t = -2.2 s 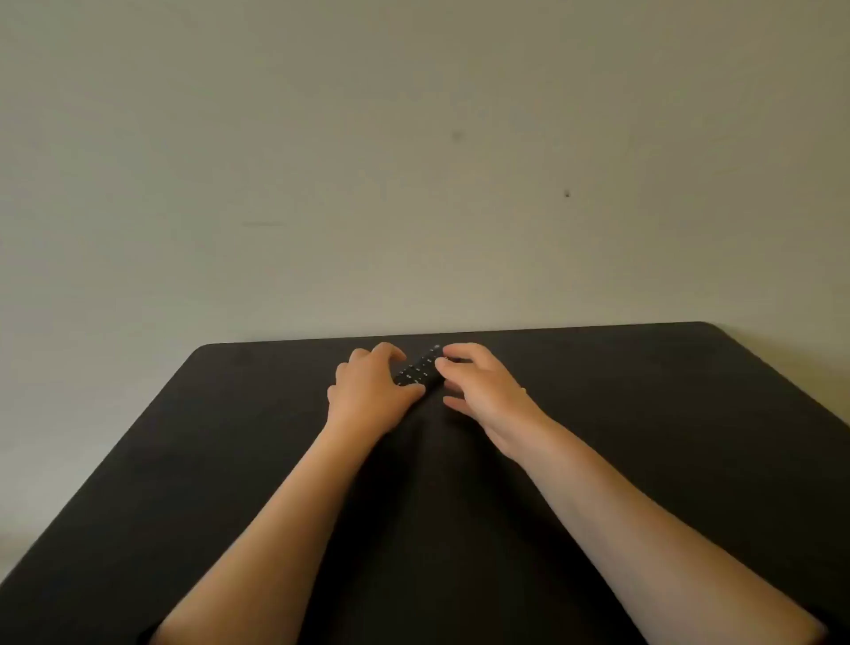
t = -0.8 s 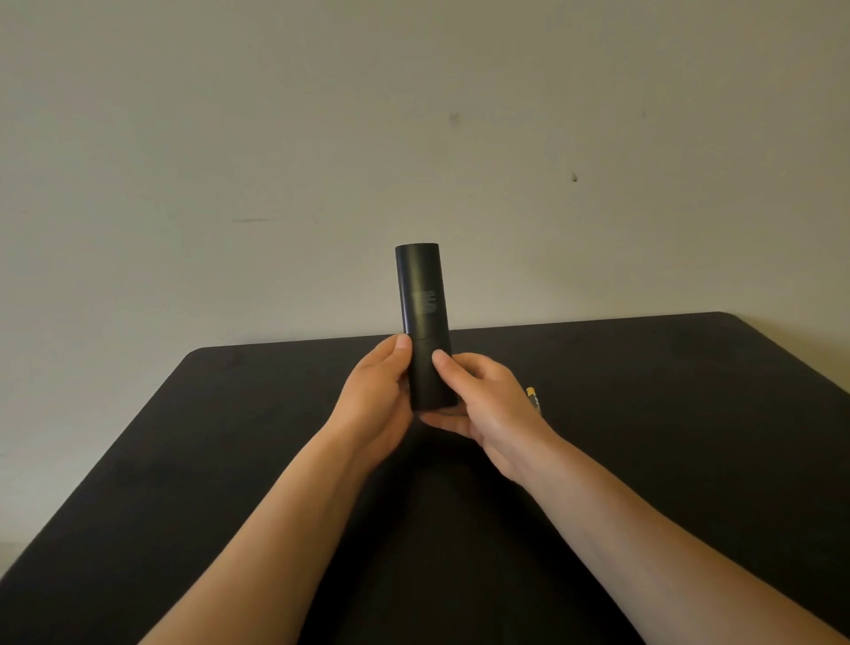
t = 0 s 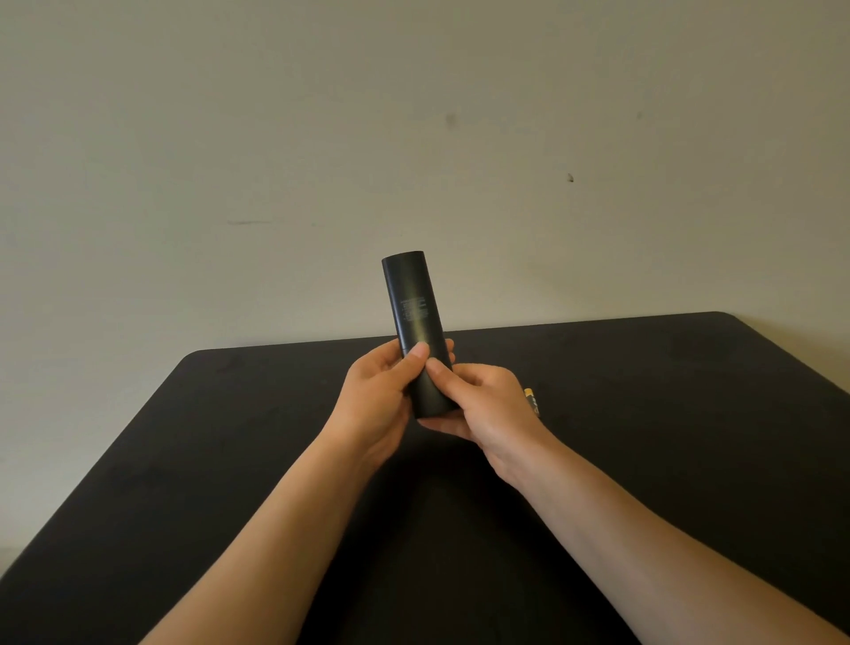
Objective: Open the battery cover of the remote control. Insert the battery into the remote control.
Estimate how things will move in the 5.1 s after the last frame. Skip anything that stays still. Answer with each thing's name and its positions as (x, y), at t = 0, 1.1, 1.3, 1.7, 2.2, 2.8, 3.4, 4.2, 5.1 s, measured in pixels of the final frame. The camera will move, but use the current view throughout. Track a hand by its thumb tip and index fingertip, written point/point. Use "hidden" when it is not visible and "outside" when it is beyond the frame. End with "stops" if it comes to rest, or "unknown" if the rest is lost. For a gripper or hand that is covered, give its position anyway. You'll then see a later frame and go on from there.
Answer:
black remote control: (420, 334) (403, 341) (400, 335) (398, 334) (379, 343) (377, 356) (386, 364) (391, 359) (425, 359)
black battery cover: (430, 380) (421, 388) (427, 374) (428, 371) (445, 363) (427, 371) (424, 391) (429, 407) hidden
left hand: (420, 346)/(434, 336) (397, 328)/(417, 328) (391, 326)/(412, 329) (391, 325)/(413, 329) (365, 322)/(399, 330) (372, 334)/(395, 348) (382, 344)/(398, 359) (384, 337)/(399, 352) (419, 341)/(437, 348)
right hand: (429, 362)/(417, 375) (420, 376)/(412, 370) (406, 395)/(424, 349) (407, 390)/(412, 343) (456, 356)/(445, 372) (432, 392)/(437, 350) (423, 397)/(429, 379) (416, 412)/(425, 371) (523, 386)/(527, 391)

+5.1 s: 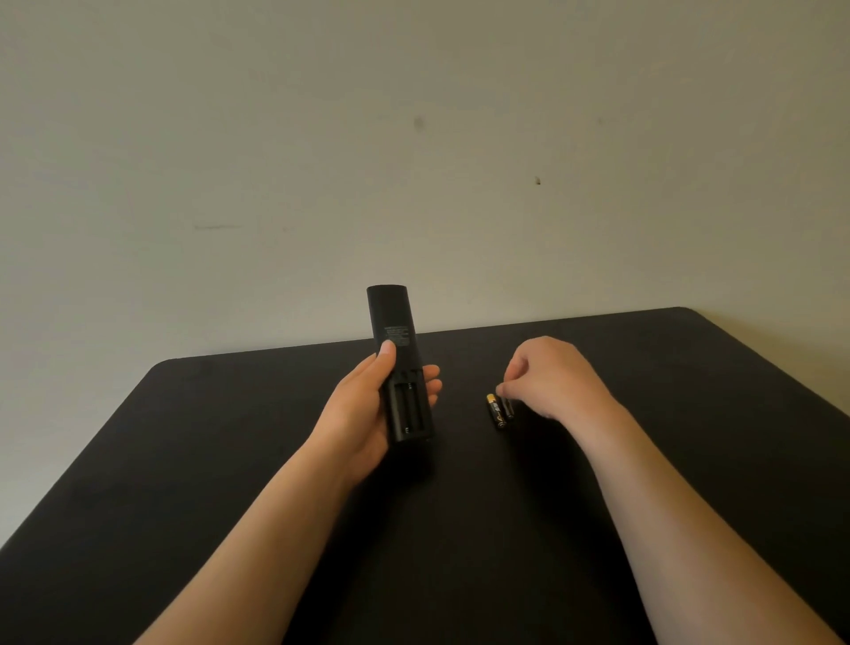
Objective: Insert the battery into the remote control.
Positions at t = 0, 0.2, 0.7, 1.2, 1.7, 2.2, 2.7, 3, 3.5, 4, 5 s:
black remote control: (400, 362) (397, 361) (392, 360) (383, 352) (382, 352) (387, 352) (392, 345) (393, 345) (405, 348) (403, 347) (388, 343)
black and gold battery: (507, 406) (508, 406) (514, 392) (462, 348) (447, 336) (450, 331) (446, 335) (418, 361) (409, 378) (406, 388) (401, 387)
left hand: (393, 344)/(412, 350) (389, 344)/(408, 351) (384, 343)/(402, 350) (371, 335)/(398, 341) (374, 349)/(402, 341) (379, 347)/(398, 333) (386, 342)/(398, 333) (388, 343)/(407, 329) (396, 349)/(422, 338) (395, 346)/(419, 336) (392, 359)/(409, 340)
right hand: (498, 385)/(501, 390) (502, 387)/(503, 392) (522, 381)/(518, 375) (462, 338)/(455, 327) (440, 345)/(444, 323) (458, 320)/(449, 320) (456, 324)/(446, 321) (423, 348)/(434, 337) (409, 373)/(415, 363) (403, 380)/(407, 367) (404, 367)/(416, 373)

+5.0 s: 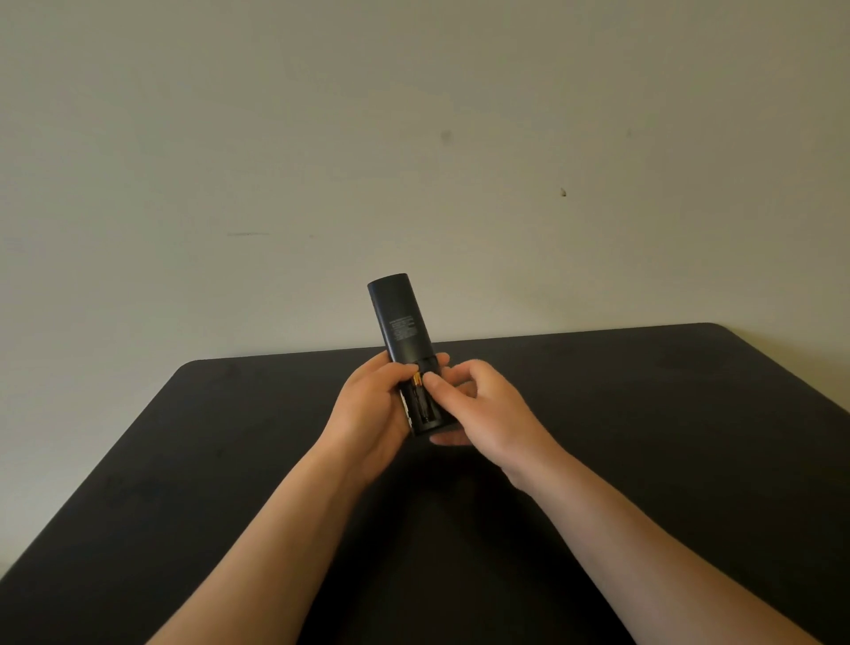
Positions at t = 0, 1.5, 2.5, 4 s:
black and gold battery: (516, 428) (516, 428) (516, 428) (475, 358)
left hand: (412, 367)/(430, 348) (426, 376)/(441, 344) (431, 370)/(437, 332) (416, 372)/(416, 336)
right hand: (424, 375)/(435, 382) (419, 404)/(420, 385) (449, 364)/(440, 358) (464, 374)/(466, 349)

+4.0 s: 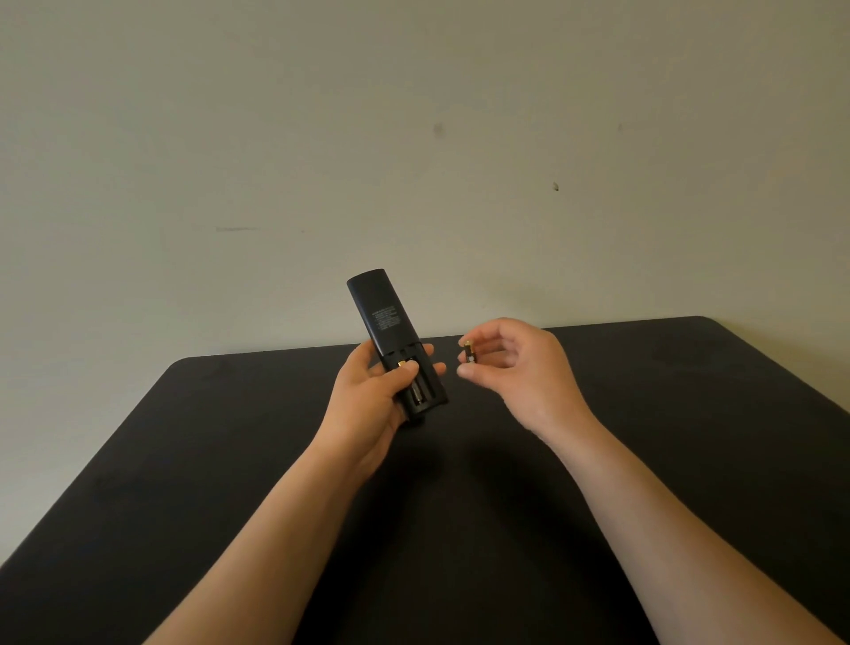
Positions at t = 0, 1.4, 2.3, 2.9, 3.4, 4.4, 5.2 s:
black remote control: (396, 340) (398, 339) (397, 337) (395, 330) (397, 331) (397, 331) (361, 331)
black and gold battery: (410, 382) (413, 383) (411, 377) (407, 370) (409, 371) (409, 375) (377, 370)
black and gold battery: (469, 352) (446, 348) (421, 369) (422, 372) (422, 375) (421, 375) (390, 369)
left hand: (410, 367)/(410, 331) (413, 367)/(413, 332) (412, 373)/(415, 330) (412, 367)/(414, 324) (414, 367)/(415, 326) (423, 373)/(406, 323) (387, 360)/(375, 319)
right hand: (458, 369)/(460, 344) (463, 343)/(454, 337) (428, 379)/(423, 361) (424, 394)/(432, 367) (422, 395)/(432, 373) (425, 389)/(433, 380) (450, 361)/(433, 352)

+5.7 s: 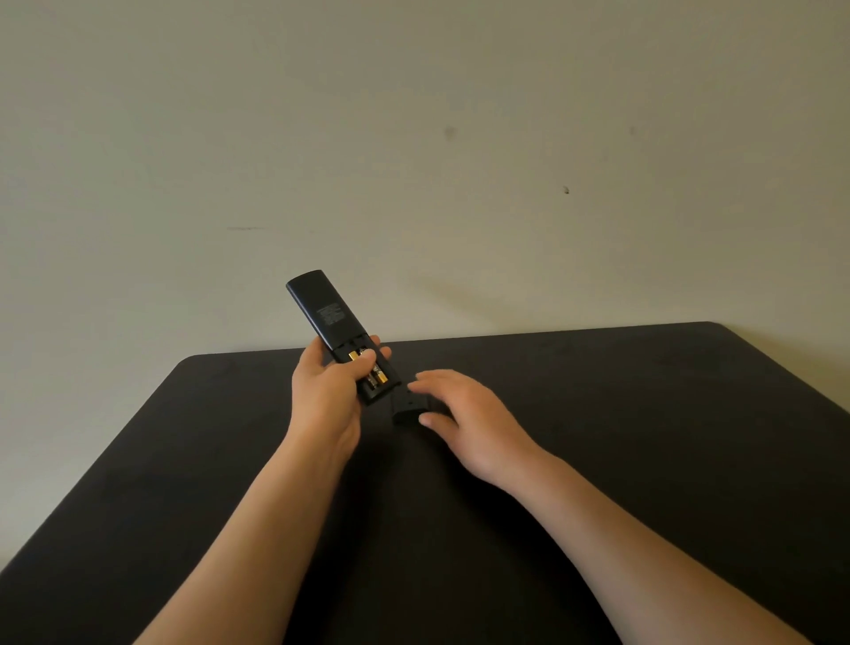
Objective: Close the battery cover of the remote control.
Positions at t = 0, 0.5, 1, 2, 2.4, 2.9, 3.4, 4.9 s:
black remote control: (344, 335) (344, 336) (356, 340) (360, 335) (363, 335) (364, 326) (378, 325) (392, 322)
black battery cover: (409, 406) (413, 417) (432, 361) (445, 346) (440, 347) (411, 369) (404, 372) (415, 374)
black and gold battery: (363, 371) (364, 372) (373, 378) (378, 374) (381, 375) (383, 368) hidden hidden
black and gold battery: (375, 367) (376, 369) (385, 375) (390, 373) (391, 372) hidden hidden hidden
left hand: (368, 356)/(353, 323) (368, 357)/(350, 323) (379, 363)/(361, 329) (383, 361)/(366, 322) (376, 348)/(367, 319) (350, 335)/(376, 323) (357, 329)/(385, 316) (409, 363)/(404, 308)
right hand: (424, 411)/(408, 376) (423, 416)/(407, 398) (451, 367)/(433, 336) (444, 363)/(447, 331) (448, 353)/(440, 343) (424, 378)/(422, 356) (421, 382)/(423, 364) (425, 377)/(424, 365)

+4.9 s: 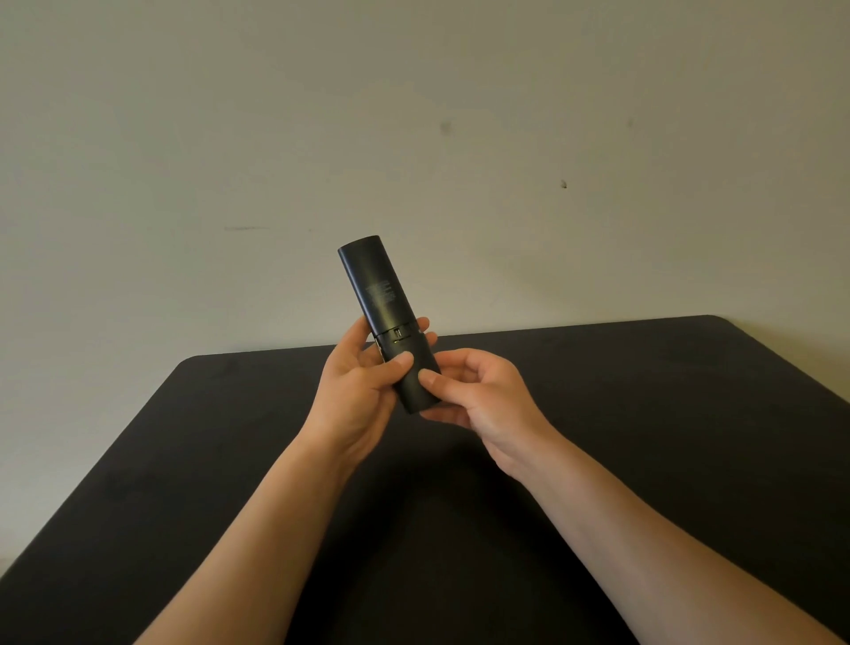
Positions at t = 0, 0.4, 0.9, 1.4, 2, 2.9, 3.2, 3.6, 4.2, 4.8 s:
black remote control: (389, 321) (388, 320) (390, 319) (393, 322) (397, 323) (390, 321) (389, 323) (390, 324) (394, 327) (421, 337)
left hand: (406, 362)/(401, 306) (407, 367)/(400, 307) (408, 359)/(402, 309) (408, 358)/(409, 314) (409, 356)/(409, 312) (410, 361)/(407, 316) (408, 355)/(405, 315) (403, 348)/(405, 317) (403, 341)/(409, 321) (438, 354)/(424, 325)
right hand: (423, 375)/(422, 363) (422, 378)/(421, 363) (425, 376)/(428, 363) (424, 374)/(429, 365) (426, 375)/(429, 366) (420, 386)/(415, 367) (422, 382)/(417, 369) (423, 379)/(420, 372) (423, 373)/(418, 367) (438, 343)/(427, 351)

